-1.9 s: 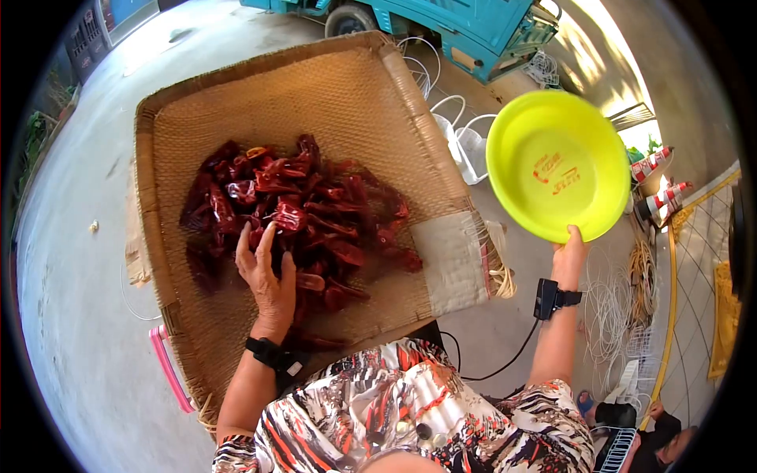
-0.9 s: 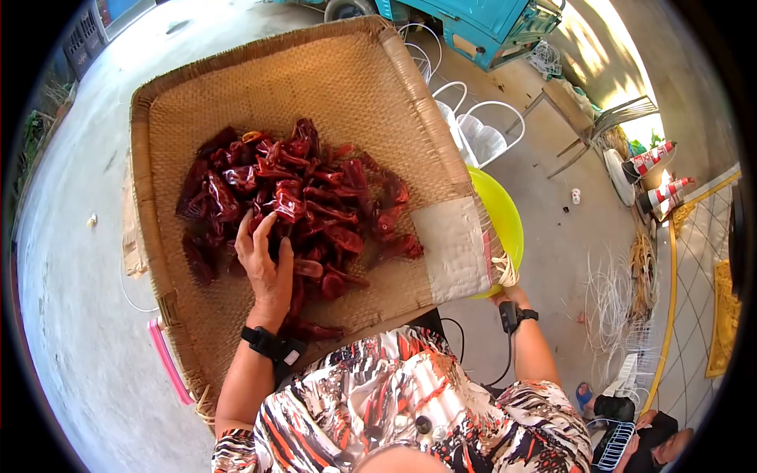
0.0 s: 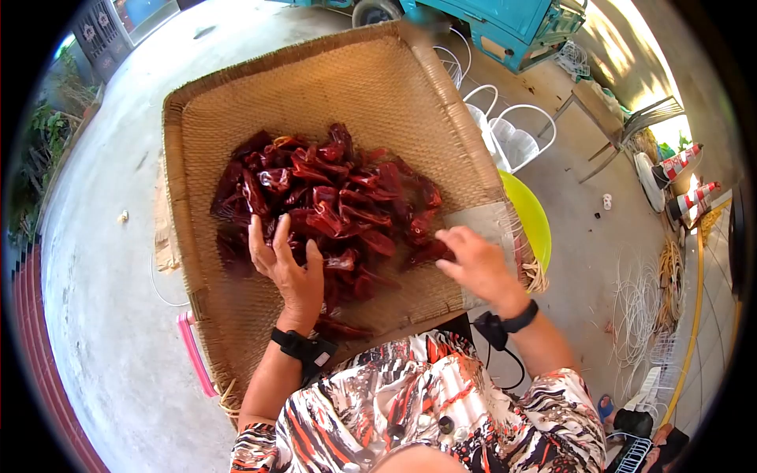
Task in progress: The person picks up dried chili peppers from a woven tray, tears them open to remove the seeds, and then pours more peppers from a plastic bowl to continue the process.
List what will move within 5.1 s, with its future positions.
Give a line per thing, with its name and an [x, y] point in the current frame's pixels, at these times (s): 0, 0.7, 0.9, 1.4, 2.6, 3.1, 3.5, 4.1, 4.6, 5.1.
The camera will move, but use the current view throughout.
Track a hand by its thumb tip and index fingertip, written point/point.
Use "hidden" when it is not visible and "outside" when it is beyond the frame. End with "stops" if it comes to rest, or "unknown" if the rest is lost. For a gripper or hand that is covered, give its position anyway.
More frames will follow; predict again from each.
dried red chili pepper: [433, 251] [344, 262] [338, 247] [352, 216] hidden hidden hidden hidden hidden hidden
dried red chili pepper: hidden hidden hidden [428, 190] [428, 190] [418, 210] [370, 250] [543, 199] hidden hidden
dried red chili pepper: hidden hidden hidden hidden hidden hidden [421, 215] [421, 215] [417, 215] [368, 259]
left hand: [306, 244]/[286, 216] [328, 246]/[325, 230] [321, 245]/[314, 223] [361, 263]/[352, 258] [363, 268]/[363, 260] [369, 271]/[364, 260] [364, 275]/[358, 267] [368, 269]/[366, 262] [367, 269]/[364, 260] [359, 263]/[358, 263]
right hand: [445, 258]/[442, 240] [354, 282]/[351, 266] [357, 270]/[351, 262] [365, 237]/[360, 227] [461, 190]/[468, 175] [427, 203]/[432, 194] [381, 248]/[379, 238] [537, 204]/[530, 191] [426, 227]/[427, 209] [386, 268]/[378, 249]

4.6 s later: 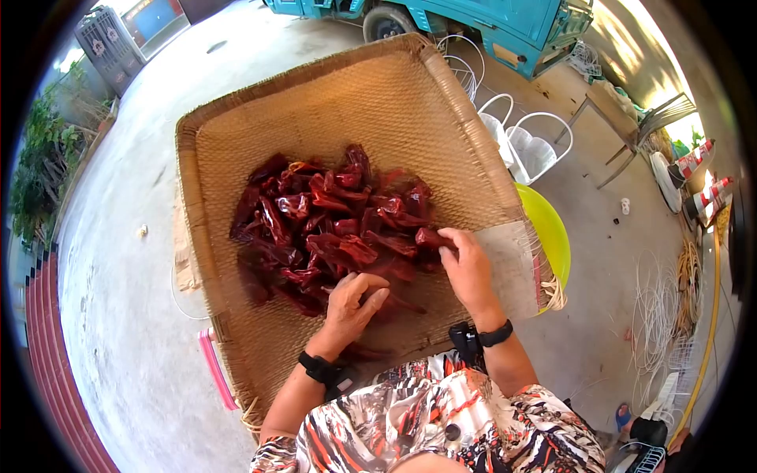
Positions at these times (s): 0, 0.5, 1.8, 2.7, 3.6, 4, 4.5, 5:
dried red chili pepper: [433, 239] [385, 284] [387, 300] [553, 221] hidden hidden hidden hidden
dried red chili pepper: hidden hidden hidden [397, 311] [389, 293] [479, 227] hidden hidden
dried red chili pepper: [368, 352] [368, 352] [368, 352] [368, 352] [368, 352] [368, 352] [361, 352] [372, 329]
left hand: [384, 292]/[382, 284] [376, 287]/[376, 286] [374, 288]/[367, 286] [383, 318]/[389, 294] [378, 296]/[377, 294] [364, 285]/[364, 279] [343, 347]/[331, 327] [351, 343]/[347, 325]
right hand: [442, 250]/[443, 232] [403, 291]/[395, 274] [386, 311]/[387, 288] [553, 230]/[550, 221] [397, 292]/[395, 290] [500, 236]/[489, 236] [550, 238]/[539, 228] [392, 318]/[384, 303]

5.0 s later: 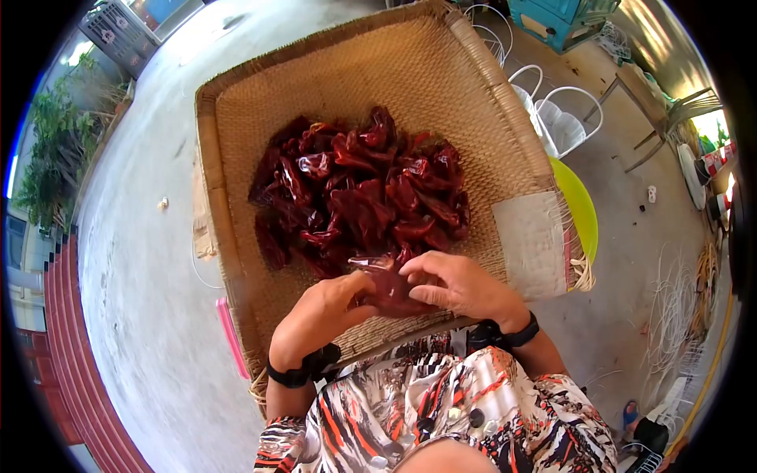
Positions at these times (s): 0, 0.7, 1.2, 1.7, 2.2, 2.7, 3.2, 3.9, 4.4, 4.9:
dried red chili pepper: [394, 297] [555, 190] hidden hidden hidden hidden hidden hidden hidden hidden
dried red chili pepper: hidden [416, 233] [433, 237] [438, 233] hidden hidden hidden hidden hidden hidden
dried red chili pepper: hidden hidden [362, 209] [362, 209] [374, 229] [433, 229] [460, 224] hidden hidden hidden
dried red chili pepper: hidden hidden hidden hidden hidden hidden hidden [445, 219] [417, 257] [579, 200]
left hand: [371, 312]/[368, 292] [406, 244]/[405, 221] [411, 255]/[413, 237] [404, 241]/[402, 225] [357, 217]/[345, 205] [413, 241]/[407, 222] [426, 257]/[424, 250] [422, 261]/[424, 253] [413, 248]/[413, 243] [419, 258]/[426, 231]
right hand: [416, 286]/[409, 269] [566, 204]/[552, 195] [493, 224]/[480, 209] [460, 243]/[449, 233] [574, 212]/[558, 199] [430, 245]/[429, 221] [472, 225]/[465, 222] [449, 230]/[454, 209] [438, 273]/[435, 263] [587, 209]/[577, 198]

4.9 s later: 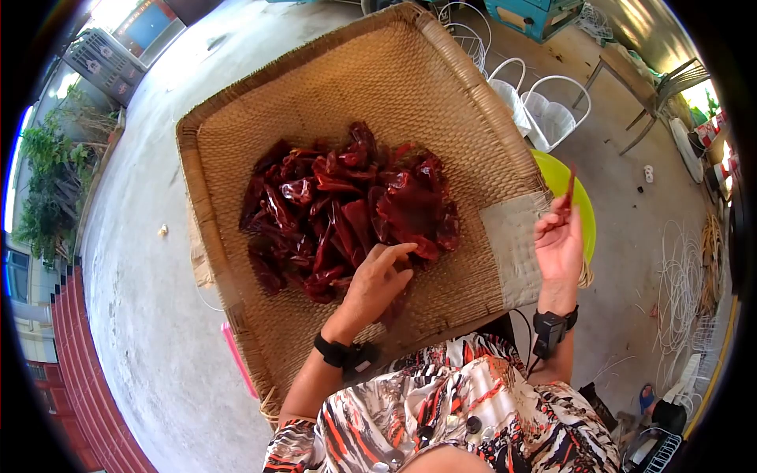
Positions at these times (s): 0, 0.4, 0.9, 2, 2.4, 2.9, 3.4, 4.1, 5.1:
dried red chili pepper: [448, 227] [448, 227] [460, 250] [414, 258] [441, 232] hidden hidden hidden hidden
dried red chili pepper: hidden hidden hidden hidden hidden [404, 217] [395, 236] [561, 186] hidden
left hand: [408, 272]/[413, 245] [408, 274]/[412, 242] [413, 275]/[410, 248] [400, 266]/[401, 264] [397, 261]/[400, 252] [390, 254]/[394, 247] [385, 251]/[389, 245] [392, 259]/[395, 249] [390, 257]/[391, 248]
right hand: [577, 204]/[566, 195] [469, 221]/[470, 202] [469, 243]/[471, 232] [433, 259]/[431, 253] [467, 233]/[463, 235] [479, 211]/[472, 205] [408, 245]/[405, 231] [564, 199]/[569, 185] [435, 250]/[434, 236]

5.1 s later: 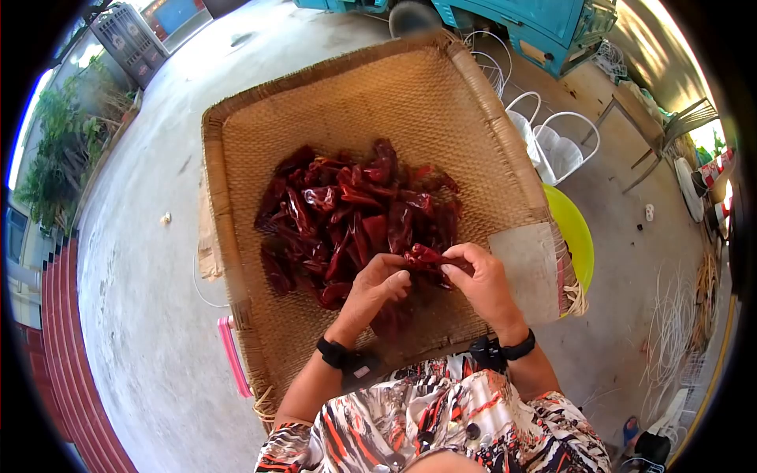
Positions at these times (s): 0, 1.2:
right hand: [447, 267]/[447, 255] [548, 228]/[539, 219]

